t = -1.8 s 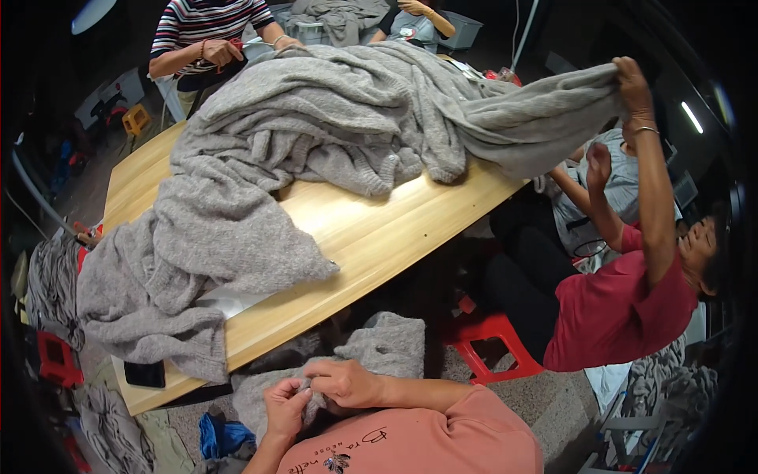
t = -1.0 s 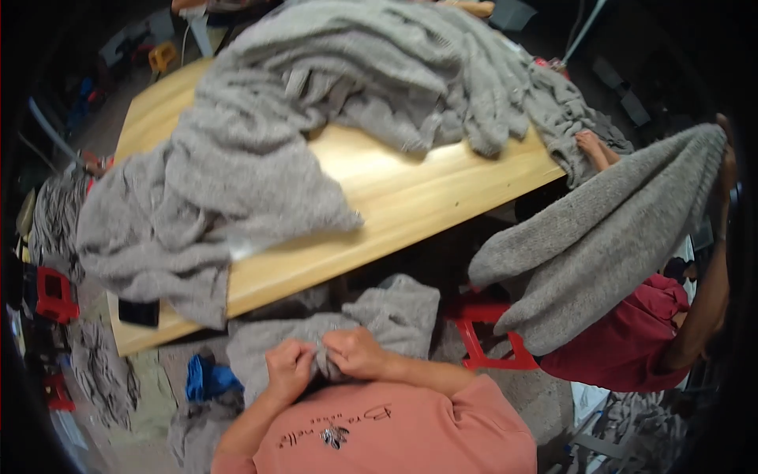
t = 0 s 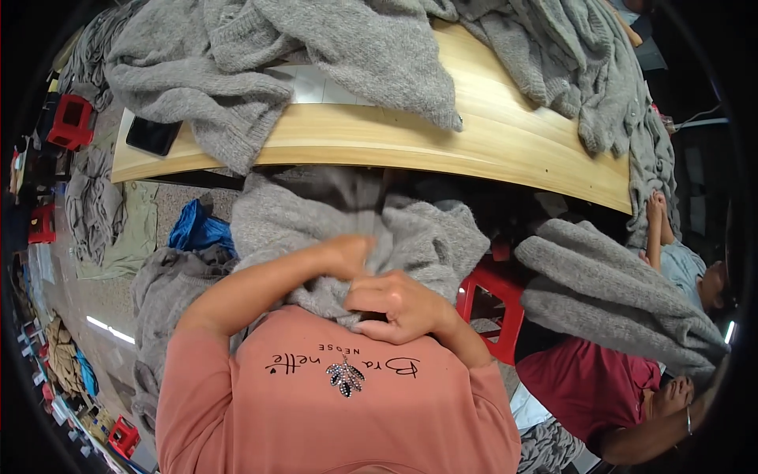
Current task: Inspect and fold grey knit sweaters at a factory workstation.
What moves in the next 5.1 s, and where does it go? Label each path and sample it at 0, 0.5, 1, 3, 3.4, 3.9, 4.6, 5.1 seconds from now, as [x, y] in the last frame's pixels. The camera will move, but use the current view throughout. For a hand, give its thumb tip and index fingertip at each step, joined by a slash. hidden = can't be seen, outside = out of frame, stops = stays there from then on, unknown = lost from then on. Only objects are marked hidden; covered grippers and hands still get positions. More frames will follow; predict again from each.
grey knit sweater: [355, 243] [160, 283] outside hidden hidden hidden hidden hidden
grey knit sweater: [195, 71] [195, 71] [195, 71] [307, 111] [341, 122] [394, 208] [411, 233] [231, 258]
right hand: [365, 321]/[357, 307] [368, 278]/[360, 261] [353, 250]/[351, 242] [462, 203]/[420, 181] [409, 237]/[392, 218] [579, 358]/[569, 341] [423, 265]/[398, 208] [417, 240]/[442, 200]

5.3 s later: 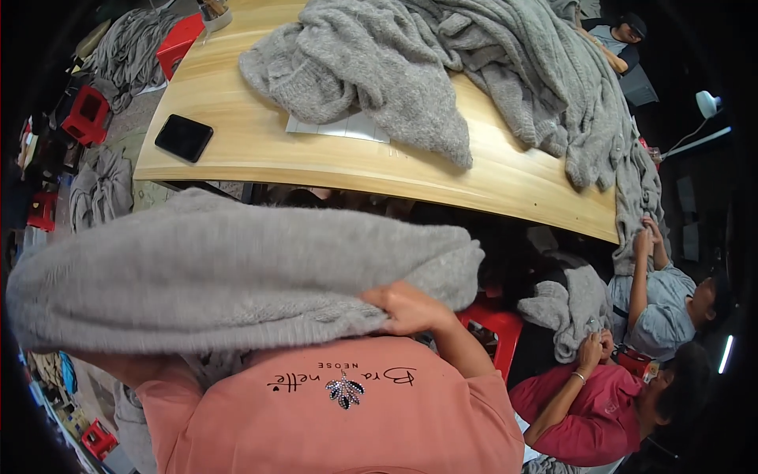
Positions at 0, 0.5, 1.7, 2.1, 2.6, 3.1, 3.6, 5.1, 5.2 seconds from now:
grey knit sweater: [249, 275] [341, 255] [371, 248] [370, 246] [365, 251] [369, 243] [371, 247] [341, 242] [339, 243]
left hand: [64, 261]/[61, 234] [341, 271]/[350, 243] [341, 249]/[342, 248] [353, 258]/[348, 255] [336, 246]/[342, 241] [350, 246]/[348, 239] [352, 246]/[354, 248] [332, 253]/[344, 242] [334, 249]/[341, 233]
right hand: [374, 333]/[360, 300] [385, 278]/[389, 250] [372, 268]/[375, 226] [357, 264]/[350, 264] [353, 261]/[352, 249] [358, 282]/[351, 275] [356, 267]/[356, 263] [358, 244]/[355, 234] [361, 241]/[358, 230]

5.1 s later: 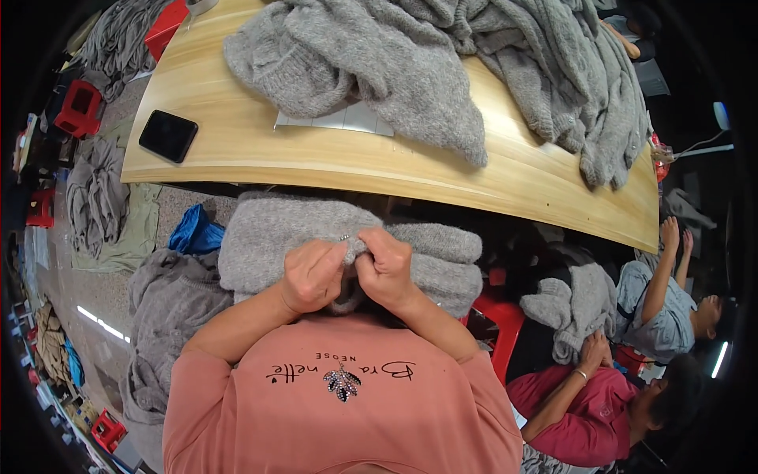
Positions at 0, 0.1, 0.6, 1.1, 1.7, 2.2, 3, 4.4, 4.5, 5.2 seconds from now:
grey knit sweater: [343, 246] [341, 247] [341, 248] [341, 244] [346, 252] [347, 252] [346, 214] [339, 219] stops
left hand: [333, 258]/[347, 249] [335, 253]/[343, 238] [339, 244]/[338, 245] [344, 256]/[343, 252] [313, 211]/[321, 208] [274, 196]/[287, 189] [363, 225]/[365, 224] [334, 242]/[344, 235] [335, 245]/[346, 238] [327, 234]/[338, 221]
right hand: [362, 247]/[359, 237] [364, 244]/[361, 234] [374, 242]/[375, 226] [358, 250]/[358, 250] [397, 269]/[395, 257] [424, 266]/[421, 258] [375, 240]/[374, 232] [373, 243]/[362, 229] [374, 246]/[361, 229] [371, 238]/[361, 225]

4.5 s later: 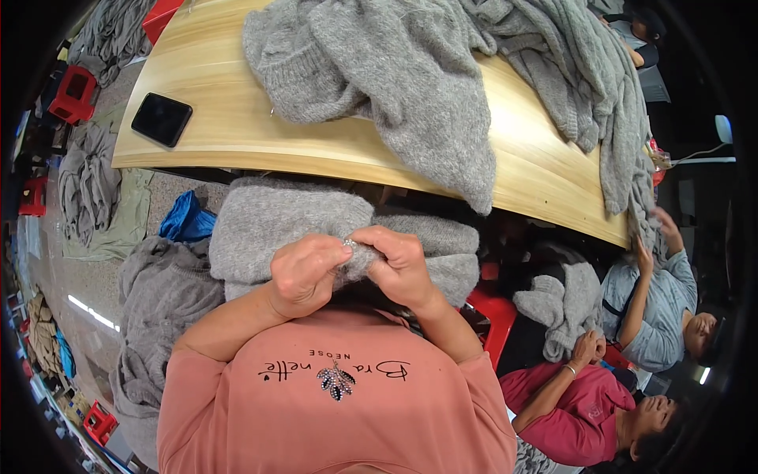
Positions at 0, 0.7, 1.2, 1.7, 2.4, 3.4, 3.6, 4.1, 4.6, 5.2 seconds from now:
grey knit sweater: [338, 231] [340, 232] [321, 243] [333, 241] [329, 240] [348, 245] [347, 242] [407, 262] [415, 260] [383, 250]
left hand: [334, 256]/[346, 252] [326, 245]/[339, 235] [166, 233]/[158, 215] [320, 219]/[329, 208] [340, 249]/[338, 243] [308, 205]/[312, 201] [315, 211]/[318, 208] [341, 258]/[347, 254] [332, 240]/[335, 230] [331, 252]/[342, 247]
right hand: [373, 257]/[361, 240] [371, 250]/[362, 238] [401, 231]/[393, 225] [407, 244]/[399, 226] [350, 245]/[350, 239] [419, 258]/[421, 242] [398, 261]/[388, 248] [350, 289]/[352, 280] [353, 265]/[361, 265] [366, 260]/[359, 248]

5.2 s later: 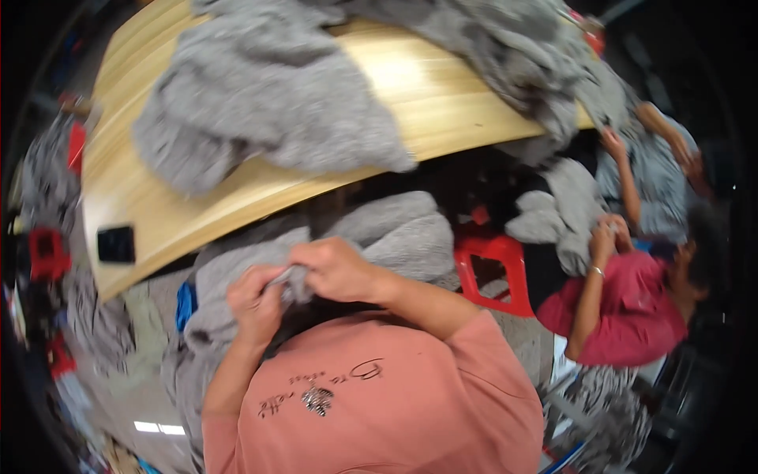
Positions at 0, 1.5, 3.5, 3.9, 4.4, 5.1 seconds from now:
grey knit sweater: [320, 255] [286, 274] [290, 277] [291, 277] [301, 272] [289, 273]
left hand: [277, 281]/[281, 273] [290, 310]/[293, 307] [252, 303]/[252, 296] [286, 310]/[286, 310] [237, 269]/[242, 258] [293, 287]/[298, 283]
right hand: [310, 272]/[297, 265] [313, 298]/[305, 295] [364, 261]/[340, 234] [281, 297]/[282, 295] [379, 267]/[368, 252] [315, 292]/[308, 289]

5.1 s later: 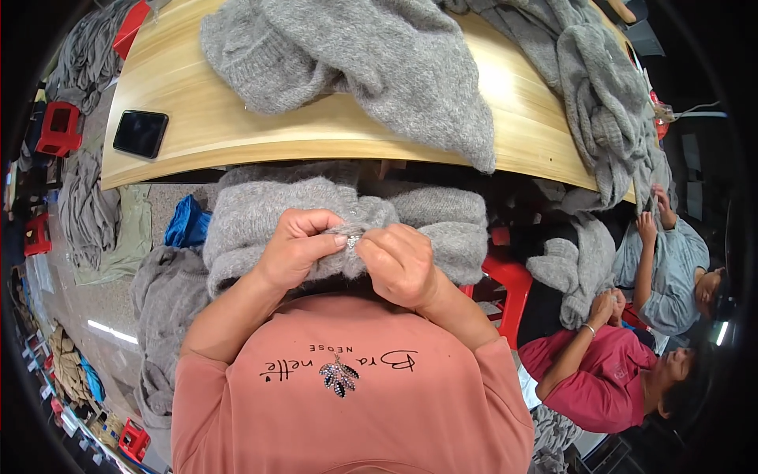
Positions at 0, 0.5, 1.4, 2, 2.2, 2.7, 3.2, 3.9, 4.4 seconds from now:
grey knit sweater: [346, 225] [346, 223] [338, 224] [335, 225] [340, 241] [193, 317] hidden hidden hidden
grey knit sweater: [353, 62] [353, 62] [353, 62] [353, 62] [353, 62] [353, 62] [353, 62] [353, 62] [392, 80]
left hand: [342, 241]/[349, 238] [341, 235]/[343, 230] [332, 235]/[342, 226] [328, 262]/[329, 244] [362, 233]/[353, 207] unknown
right hand: [366, 255]/[365, 249] [372, 238]/[357, 231] [375, 246]/[360, 230] [371, 260]/[358, 250] [341, 324]/[326, 321] [358, 296]/[341, 279] [338, 267]/[330, 258] [355, 214]/[357, 200] [433, 202]/[466, 175]

